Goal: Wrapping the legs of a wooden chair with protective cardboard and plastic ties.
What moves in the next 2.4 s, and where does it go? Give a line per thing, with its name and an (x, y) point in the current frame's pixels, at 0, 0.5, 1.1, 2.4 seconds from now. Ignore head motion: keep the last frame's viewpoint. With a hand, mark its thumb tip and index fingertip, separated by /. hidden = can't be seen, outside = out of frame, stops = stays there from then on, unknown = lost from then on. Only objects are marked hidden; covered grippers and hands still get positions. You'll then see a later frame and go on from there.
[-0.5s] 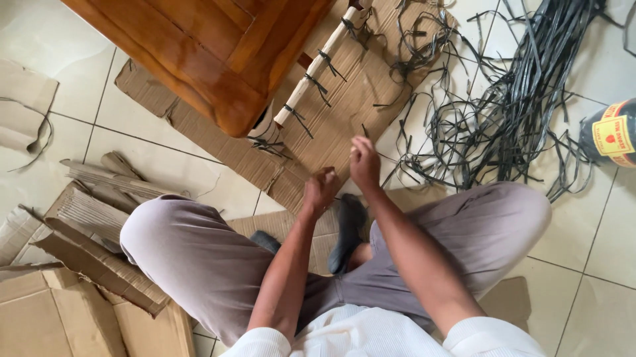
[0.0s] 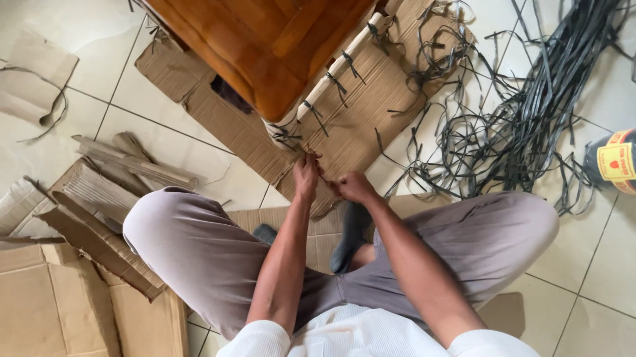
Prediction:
short black plastic tie: (326, 178) (326, 165) (301, 141) (293, 143)
left hand: (311, 151)/(319, 157) (325, 172)/(331, 174) (269, 152)/(267, 143) (273, 143)/(271, 139)
right hand: (330, 186)/(341, 192) (324, 157)/(322, 163) (317, 143)/(311, 141) (336, 129)/(325, 131)

